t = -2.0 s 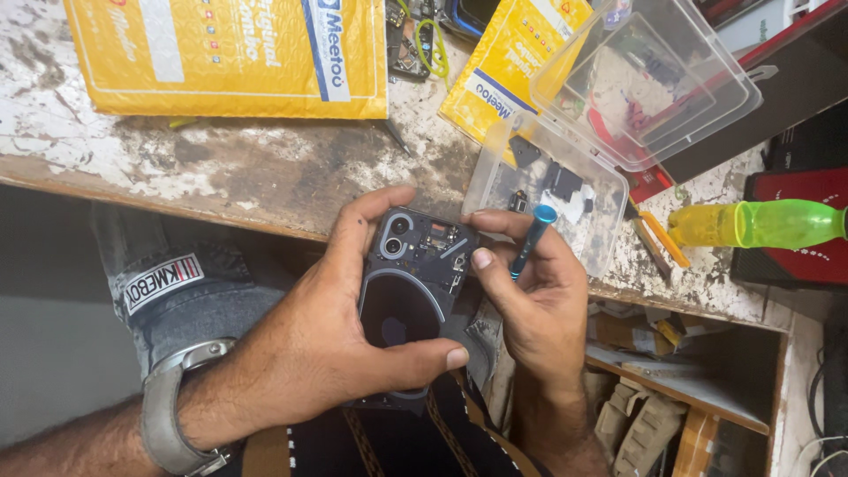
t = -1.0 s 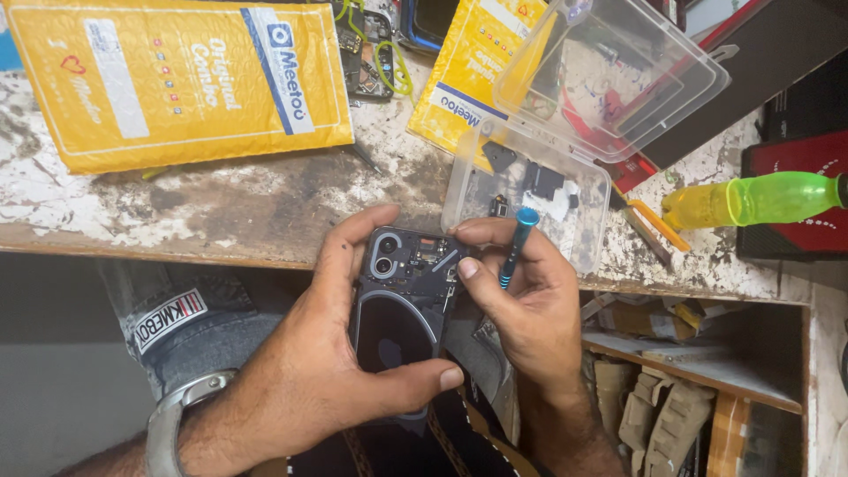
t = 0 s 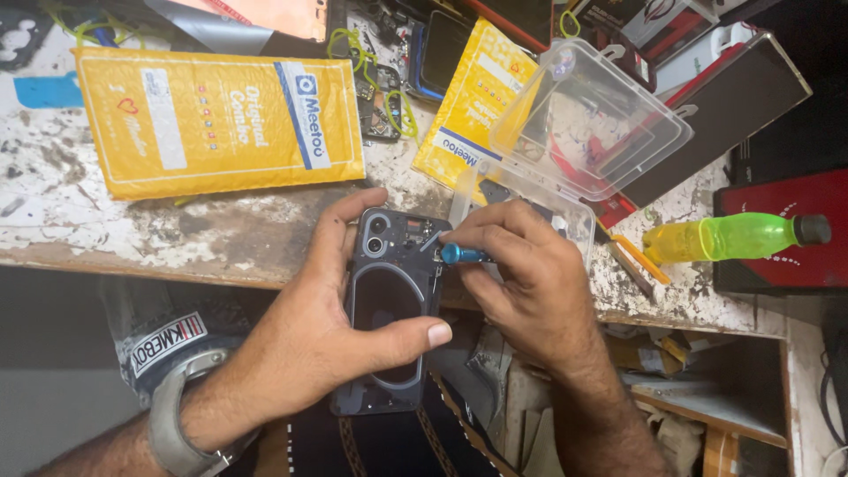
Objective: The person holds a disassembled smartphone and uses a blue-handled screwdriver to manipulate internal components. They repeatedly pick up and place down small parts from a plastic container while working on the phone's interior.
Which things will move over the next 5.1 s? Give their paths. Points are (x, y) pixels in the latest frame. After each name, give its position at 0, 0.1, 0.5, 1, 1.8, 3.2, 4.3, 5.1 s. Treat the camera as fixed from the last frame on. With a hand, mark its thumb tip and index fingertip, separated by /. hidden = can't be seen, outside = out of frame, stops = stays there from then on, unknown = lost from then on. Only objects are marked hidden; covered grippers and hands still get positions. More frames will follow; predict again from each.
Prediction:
disassembled dark smartphone: (390, 307) (389, 307) (386, 305) (387, 307) (388, 310) (412, 309) stops
blue-handled screwdriver: (466, 254) (466, 252) (581, 220) (486, 252) (470, 249) (502, 250) (498, 243) (501, 252)
left hand: (434, 333)/(380, 194) (433, 329)/(382, 192) (426, 320)/(377, 192) (428, 323)/(375, 195) (435, 334)/(379, 197) (455, 375)/(398, 198) (444, 351)/(392, 205) (444, 337)/(391, 207)
right hand: (468, 270)/(451, 236) (467, 267)/(453, 238) (618, 207)/(549, 213) (459, 260)/(459, 241) (481, 250)/(474, 231) (468, 254)/(472, 241) (471, 255)/(469, 237) (485, 257)/(474, 242)

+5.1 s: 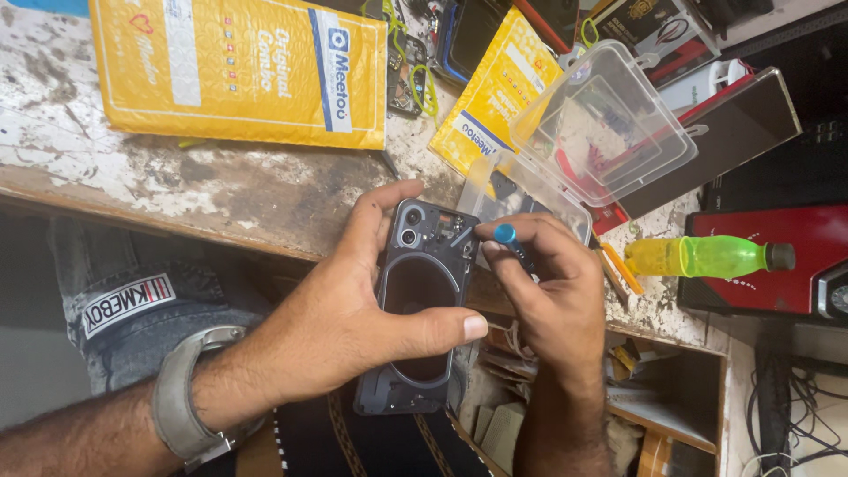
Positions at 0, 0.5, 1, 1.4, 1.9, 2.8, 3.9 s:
disassembled dark smartphone: (419, 302) (421, 299) (417, 305) (417, 304) (420, 304) (439, 306) (458, 311)
blue-handled screwdriver: (514, 248) (495, 248) (468, 238) (468, 238) (538, 221) (559, 243) (576, 250)
left hand: (465, 326)/(410, 189) (468, 331)/(408, 188) (456, 323)/(411, 197) (453, 320)/(411, 196) (461, 326)/(415, 191) (484, 357)/(432, 192) (507, 396)/(456, 194)
right hand: (496, 252)/(487, 235) (491, 255)/(485, 232) (475, 255)/(483, 233) (472, 260)/(479, 239) (513, 228)/(519, 213) (508, 258)/(520, 248) (513, 264)/(524, 249)

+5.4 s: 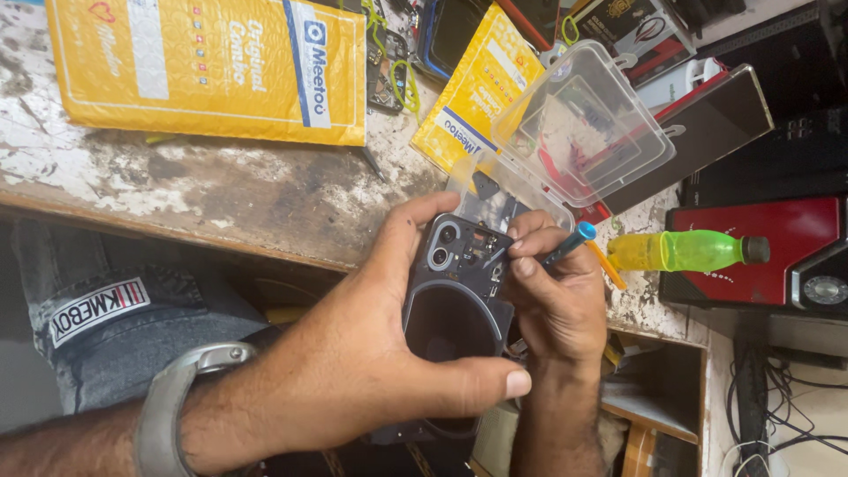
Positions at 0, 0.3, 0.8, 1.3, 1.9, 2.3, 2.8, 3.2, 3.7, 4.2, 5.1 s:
disassembled dark smartphone: (453, 318) (469, 316) (474, 315) (471, 315) (458, 334) (456, 304) (429, 294) (362, 293) (356, 285) stops
blue-handled screwdriver: (563, 248) (582, 245) (594, 250) (585, 252) (545, 246) (534, 192) (713, 155) (601, 248) (503, 249) (489, 247) (446, 225)
left hand: (504, 390)/(445, 197) (525, 384)/(460, 200) (533, 387)/(465, 194) (532, 388)/(464, 196) (511, 391)/(465, 217) (493, 340)/(450, 179) (431, 318)/(408, 156) (394, 317)/(337, 175) (394, 309)/(339, 172) stops
right hand: (520, 264)/(522, 251) (531, 263)/(539, 250) (528, 266)/(539, 251) (524, 269)/(537, 251) (510, 279)/(522, 232) (508, 242)/(503, 181) (678, 177)/(658, 167) (592, 239)/(616, 211) (478, 252)/(542, 234) (461, 249)/(509, 227) (466, 252)/(489, 226)

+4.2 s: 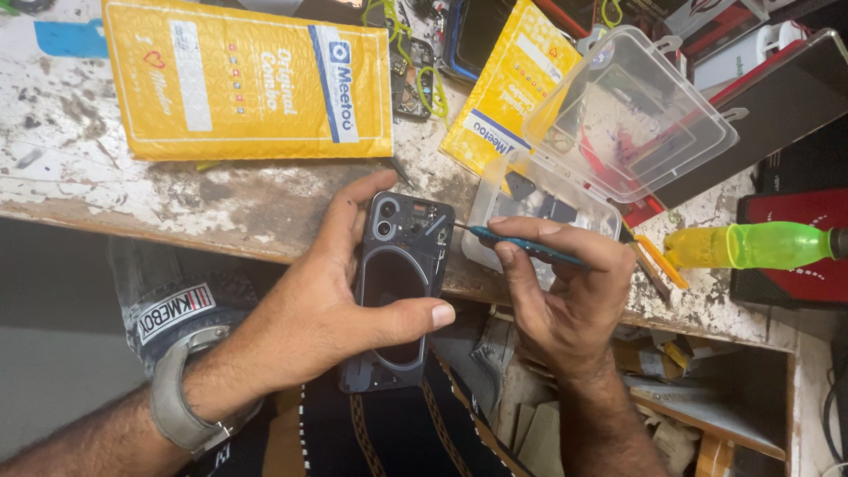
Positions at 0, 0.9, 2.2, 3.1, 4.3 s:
disassembled dark smartphone: (398, 288) (396, 290) (391, 296) (263, 283) (215, 275)
blue-handled screwdriver: (530, 246) (485, 226) (519, 226) (450, 203) (301, 163)
left hand: (435, 313)/(383, 180) (433, 307)/(381, 183) (428, 313)/(378, 181) (230, 290)/(201, 145) (128, 277)/(115, 122)
right hand: (502, 249)/(551, 227) (506, 253)/(529, 226) (525, 246)/(545, 223) (432, 215)/(439, 187) (315, 163)/(306, 128)

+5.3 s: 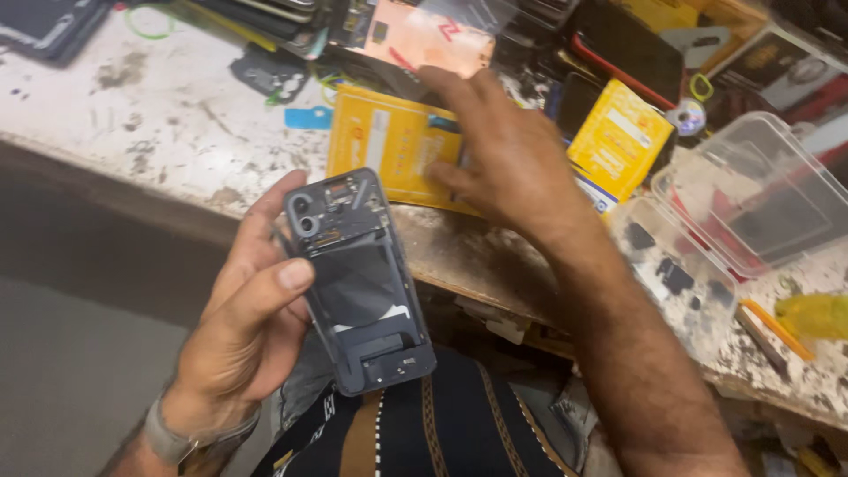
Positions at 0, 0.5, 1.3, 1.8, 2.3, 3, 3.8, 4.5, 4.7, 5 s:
disassembled dark smartphone: (359, 281) (350, 291) (472, 258) (483, 261) (474, 264) (474, 262) (451, 276) (437, 285) (424, 295) (409, 301)
blue-handled screwdriver: (444, 123) (540, 182) (510, 328) (506, 326) (503, 325) (510, 314) (816, 363) (769, 277) (795, 292) (828, 320)
large yellow Meetoo padded envelope: (404, 150) (476, 203) (480, 270) (465, 263) stops
left hand: (302, 268)/(304, 178) (294, 274)/(299, 191) (482, 267)/(412, 189) (490, 294)/(469, 212) (437, 282)/(438, 243) (429, 285)/(434, 274) (391, 293)/(408, 287) (383, 304)/(394, 291) (379, 305)/(373, 302) (351, 289)/(361, 288)
right hand: (429, 178)/(423, 78) (526, 194)/(527, 167) (460, 348)/(523, 266) (476, 324)/(500, 262) (470, 324)/(490, 268) (470, 339)/(494, 268) outside/(818, 369) (757, 274)/(825, 260) (780, 287)/outside (825, 310)/outside

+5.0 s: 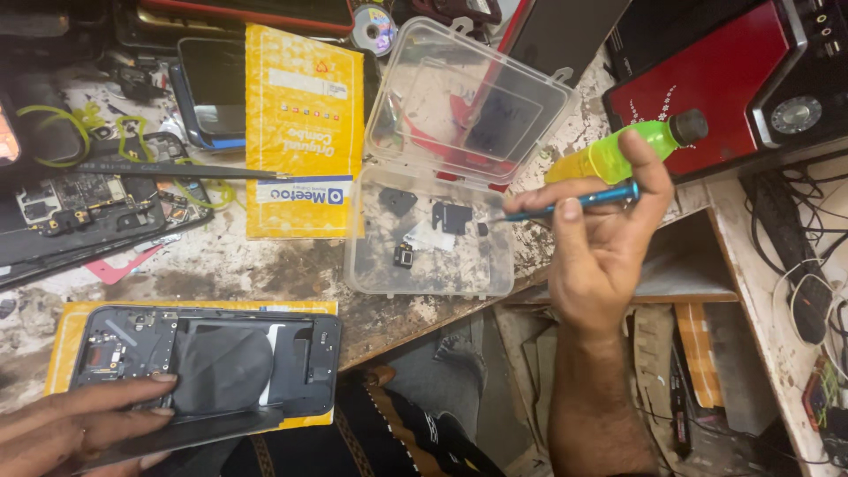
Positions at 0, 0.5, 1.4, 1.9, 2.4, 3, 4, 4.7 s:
disassembled dark smartphone: (207, 364) (201, 360) (221, 342) (162, 369) (167, 363) (175, 355) (245, 353) (210, 352)
blue-handled screwdriver: (570, 205) (449, 208) (413, 194) (429, 204) (443, 199) (417, 205) (406, 203) (401, 208)
left hand: (102, 424)/(128, 399) (148, 436)/(122, 440) (145, 432)/(173, 398) (102, 451)/(100, 428) (106, 462)/(114, 428) (121, 456)/(117, 423) (156, 447)/(155, 431) (149, 453)/(124, 441)
right hand: (564, 198)/(619, 140) (436, 222)/(434, 200) (398, 211)/(384, 184) (420, 209)/(415, 192) (440, 215)/(440, 201) (409, 209)/(411, 195) (402, 216)/(394, 185) (400, 213)/(398, 191)

